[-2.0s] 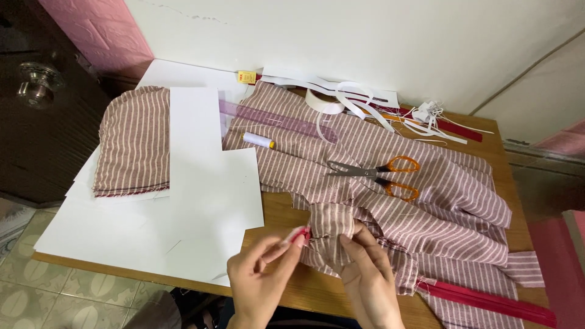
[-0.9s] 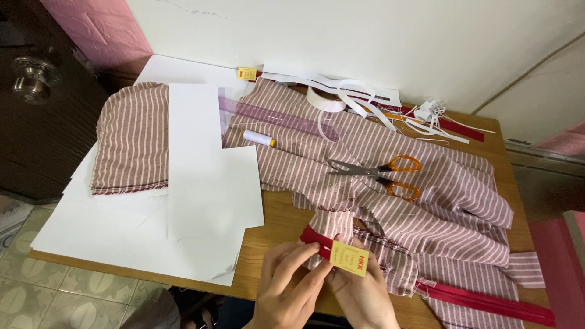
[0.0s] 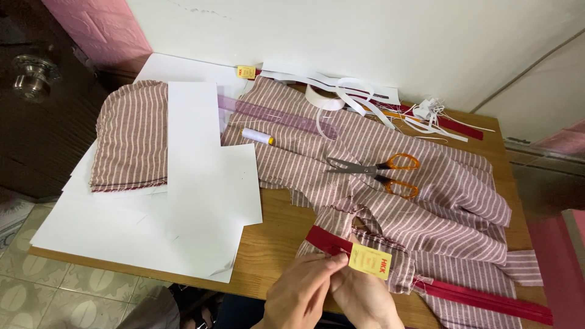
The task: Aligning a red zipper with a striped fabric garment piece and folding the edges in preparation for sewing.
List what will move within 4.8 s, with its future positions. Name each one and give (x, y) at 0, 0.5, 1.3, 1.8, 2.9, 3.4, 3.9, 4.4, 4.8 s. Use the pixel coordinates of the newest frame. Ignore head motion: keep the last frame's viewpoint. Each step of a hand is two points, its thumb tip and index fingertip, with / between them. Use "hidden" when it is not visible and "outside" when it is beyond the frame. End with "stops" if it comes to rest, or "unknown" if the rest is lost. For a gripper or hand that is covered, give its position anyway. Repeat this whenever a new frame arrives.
left hand: (338, 276)/(337, 263) (348, 294)/(355, 274) (359, 281)/(368, 275) (315, 253)/(308, 225) (284, 228)/(301, 232) (300, 240)/(306, 236) (306, 246)/(309, 237) (305, 246)/(305, 235) (303, 243)/(296, 240)
right hand: (354, 248)/(342, 244) (347, 255)/(339, 249) (352, 260)/(349, 257) (342, 257)/(323, 255) (353, 270)/(340, 242) (346, 251)/(344, 238) (328, 258)/(326, 247) (317, 254)/(321, 239) (313, 252)/(317, 238)

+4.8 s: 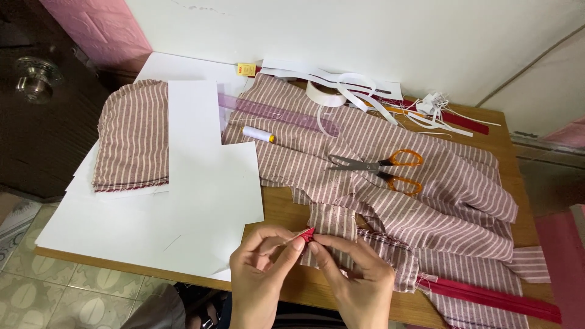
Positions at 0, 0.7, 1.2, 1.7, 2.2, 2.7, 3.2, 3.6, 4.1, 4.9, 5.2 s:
striped fabric piece with red zipper: (360, 243) (359, 241) (359, 242) (356, 242) (337, 241) (310, 239) (313, 234) (315, 234) (311, 233) (304, 235) (301, 235)
left hand: (303, 243)/(297, 240) (302, 243)/(288, 222) (298, 239)/(290, 232) (285, 232)/(284, 220) (284, 254)/(276, 216) (258, 221)/(261, 222) (298, 237)/(278, 228) (304, 241)/(292, 222) (299, 230)/(288, 217) (282, 206)/(279, 197) (280, 198)/(277, 192)
right hand: (314, 252)/(318, 238) (315, 252)/(317, 245) (325, 246)/(318, 250) (313, 256)/(321, 240) (288, 295)/(291, 227) (327, 243)/(346, 198) (313, 226)/(315, 215) (325, 228)/(324, 215) (321, 228)/(330, 237) (310, 235)/(332, 247) (312, 252)/(319, 247)

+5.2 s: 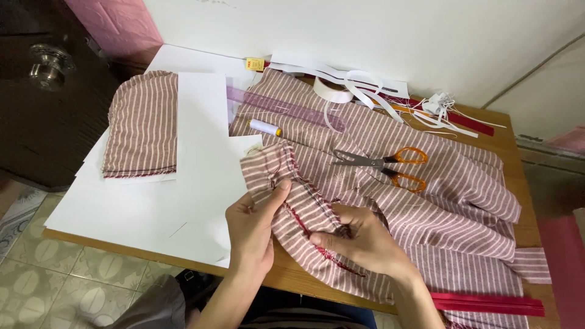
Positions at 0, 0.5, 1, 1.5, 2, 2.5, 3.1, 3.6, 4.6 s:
striped fabric piece with red zipper: (306, 224) (329, 217) (333, 211) (335, 212) (334, 215) (350, 210) (394, 134) (425, 115) (416, 123)
left hand: (287, 187)/(284, 182) (323, 199)/(313, 210) (330, 199)/(317, 205) (328, 184)/(333, 186) (329, 178)/(329, 183) (366, 182)/(353, 172) (410, 117)/(384, 144) (438, 71)/(401, 127) (415, 102)/(394, 120)
right hand: (316, 241)/(323, 237) (330, 189)/(335, 186) (340, 173)/(337, 157) (341, 165)/(365, 194) (340, 167)/(347, 193) (355, 156)/(358, 154) (399, 103)/(413, 72) (469, 41)/(443, 29) (443, 55)/(439, 63)

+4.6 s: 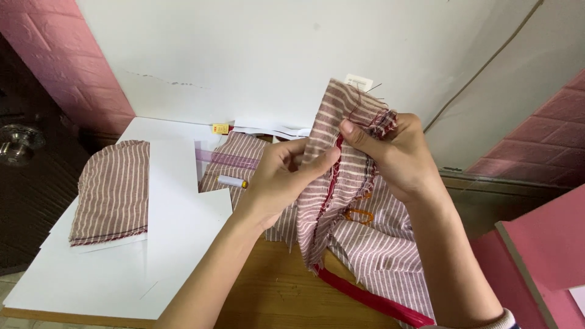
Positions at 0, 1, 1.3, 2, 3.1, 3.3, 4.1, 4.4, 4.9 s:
striped fabric piece with red zipper: (336, 172) (333, 166) (331, 170) (331, 174) (349, 142) (368, 118) (366, 134) (362, 136) (374, 135)
left hand: (333, 158)/(324, 171) (344, 159)/(333, 165) (346, 157)/(332, 159) (348, 162)/(332, 173) (346, 164)/(338, 159) (350, 180)/(346, 158) (348, 186)/(346, 173) (356, 165)/(330, 187) (340, 210)/(336, 198)
right hand: (342, 128)/(342, 132) (327, 128)/(332, 129) (336, 141)/(339, 136) (342, 123)/(367, 159) (359, 71)/(357, 79) (404, 39)/(398, 49) (403, 55)/(394, 49) (391, 68)/(379, 74) (435, 49)/(428, 47)

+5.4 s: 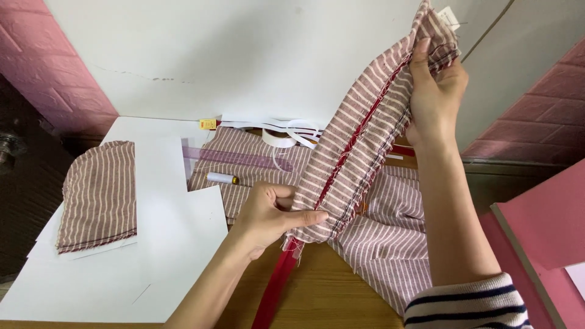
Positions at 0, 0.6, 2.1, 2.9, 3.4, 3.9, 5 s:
striped fabric piece with red zipper: (364, 133) (330, 164) (322, 224) (333, 235) (328, 193) (320, 197) (318, 202)
left hand: (322, 219)/(290, 222) (314, 192)/(313, 198) (312, 215)/(312, 226) (325, 194)/(331, 195) (333, 192)/(330, 194) (321, 218)/(318, 202) (321, 205)/(317, 196)
right hand: (423, 39)/(418, 49) (366, 103)/(371, 77) (331, 219)/(326, 213) (346, 273)/(341, 259) (339, 232)/(342, 211) (328, 204)/(338, 223) (326, 206)/(353, 227)

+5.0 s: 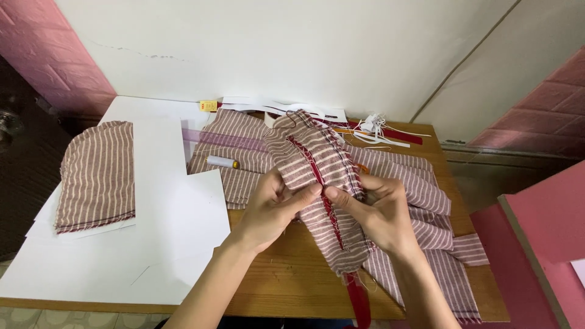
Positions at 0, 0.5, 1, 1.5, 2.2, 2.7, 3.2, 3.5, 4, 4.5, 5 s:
striped fabric piece with red zipper: (322, 187) (319, 186) (320, 186) (320, 189) (296, 180) (250, 166) (244, 190) (261, 195) (262, 196) (255, 193) (289, 171)
left hand: (326, 190)/(321, 181) (320, 190)/(314, 189) (318, 195)/(316, 190) (318, 196)/(316, 184) (296, 168)/(289, 144) (233, 163)/(218, 138) (224, 213)/(206, 180) (230, 208)/(217, 167) (291, 227)/(248, 152) (304, 231)/(271, 154) (289, 172)/(285, 172)
right hand: (331, 192)/(358, 214) (321, 193)/(342, 217) (330, 187)/(339, 210) (327, 188)/(341, 211) (317, 254)/(323, 249) (336, 252)/(327, 244) (358, 224)/(353, 213) (410, 203)/(361, 186) (295, 222)/(308, 172) (284, 219)/(284, 184) (298, 189)/(306, 163)

